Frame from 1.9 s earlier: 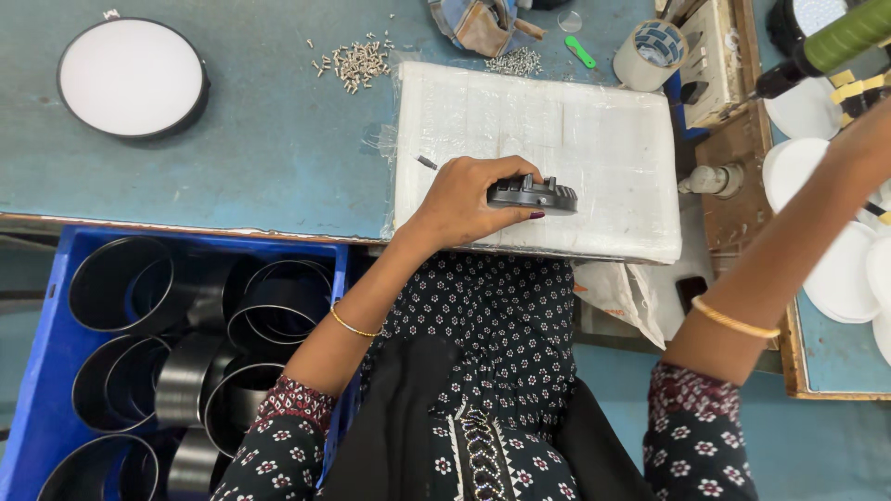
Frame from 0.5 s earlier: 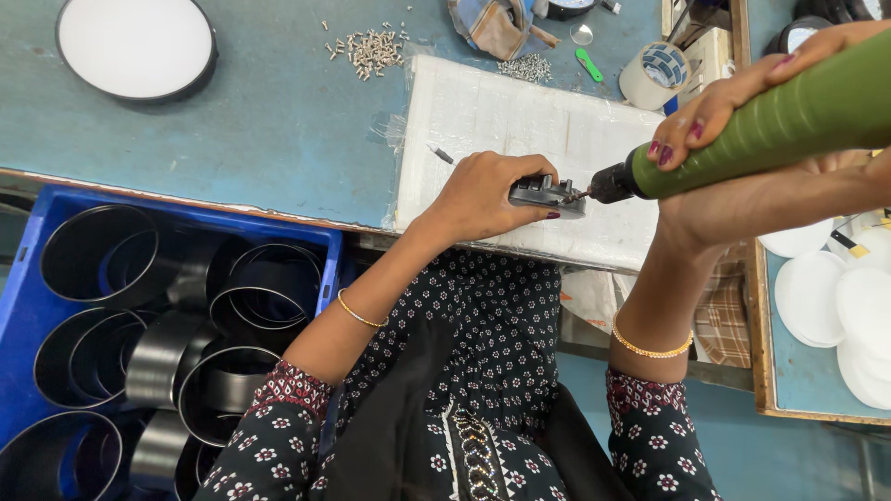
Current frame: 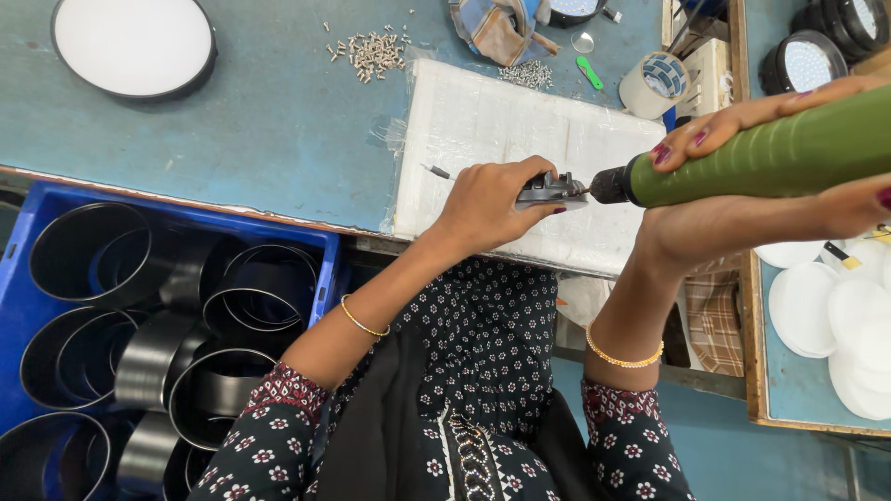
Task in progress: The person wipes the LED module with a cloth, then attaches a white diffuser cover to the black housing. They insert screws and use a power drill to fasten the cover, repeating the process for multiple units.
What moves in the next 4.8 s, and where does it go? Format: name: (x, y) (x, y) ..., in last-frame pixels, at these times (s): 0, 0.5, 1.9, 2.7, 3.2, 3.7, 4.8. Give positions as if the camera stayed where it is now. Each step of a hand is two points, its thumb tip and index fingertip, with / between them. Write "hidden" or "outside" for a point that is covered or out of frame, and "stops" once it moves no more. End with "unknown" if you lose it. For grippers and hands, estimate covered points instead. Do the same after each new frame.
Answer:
round black light with white cover: (550, 193) (547, 199) (519, 191) (486, 198) (487, 207) stops
green electric screwdriver: (759, 159) (764, 154) (805, 69) stops
small metal screw: hidden hidden hidden hidden hidden (530, 79) (496, 223)
left hand: (562, 209)/(551, 180) (560, 216)/(549, 186) (461, 166)/(476, 144) (476, 218)/(489, 166) (486, 226)/(489, 192) (488, 234)/(493, 202) (499, 229)/(495, 206)
right hand: (890, 219)/(774, 115) outside/(757, 118) (547, 212)/(566, 182) (494, 209)/(497, 184) (532, 72)/(536, 73) (528, 75)/(533, 74) (501, 232)/(499, 223)

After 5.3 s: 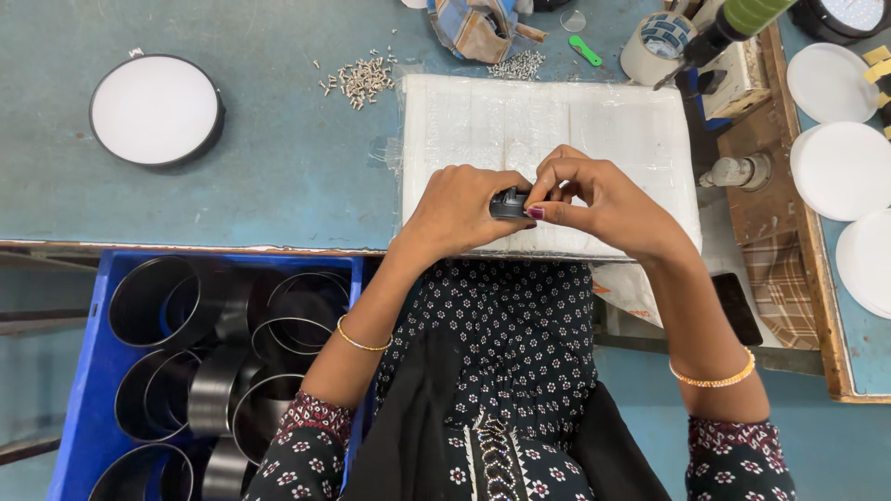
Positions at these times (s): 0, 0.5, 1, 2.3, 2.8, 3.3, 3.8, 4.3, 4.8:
round black light with white cover: (521, 205) (527, 203) (527, 201) (535, 194) (538, 193) (540, 193) (531, 183) (238, 50) (145, 72)
green electric screwdriver: (741, 19) (741, 19) (868, 10) hidden hidden hidden (716, 109) (774, 102) outside
small metal screw: (526, 210) (525, 208) (525, 207) (538, 199) (539, 196) (541, 197) (527, 188) hidden hidden
left hand: (535, 218)/(522, 201) (532, 220)/(524, 196) (529, 220)/(526, 192) (543, 211)/(534, 188) (544, 211)/(536, 183) (546, 210)/(536, 186) (536, 201)/(525, 170) (275, 63)/(231, 34) (213, 85)/(182, 57)
right hand: (534, 217)/(534, 211) (558, 186)/(552, 174) outside/(856, 0) outside/(714, 102) outside/(713, 111) (866, 228)/(695, 127) (885, 62)/(738, 53) (881, 71)/(844, 43) (681, 146)/(683, 138)

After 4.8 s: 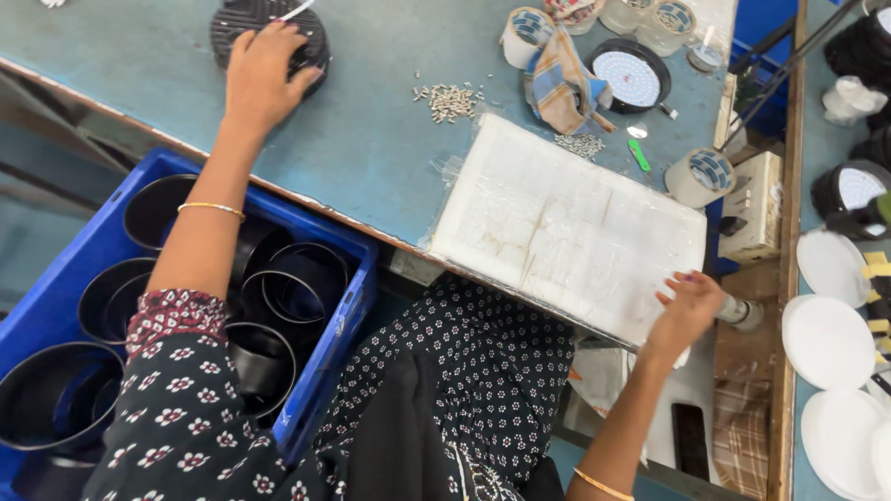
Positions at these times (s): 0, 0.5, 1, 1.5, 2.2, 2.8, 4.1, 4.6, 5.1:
round black light with white cover: (269, 33) (244, 34) (246, 42) (237, 37) (264, 48) stops
black housing with LED module: (626, 77) (626, 77) (626, 77) (626, 77) (621, 72) (625, 62) (554, 241) stops
left hand: (313, 66)/(300, 35) (281, 49)/(259, 7) (257, 40)/(225, 14) (241, 23)/outside (567, 45)/(546, 42) (573, 45)/(564, 54) (482, 208)/(474, 209) (478, 209)/(472, 202) (467, 210)/(458, 186)
right hand: (691, 280)/(694, 274) (636, 279)/(639, 279) (632, 285)/(631, 285) (615, 280)/(611, 280) (585, 279)/(584, 281) (590, 279)/(588, 282) (834, 490)/outside unknown

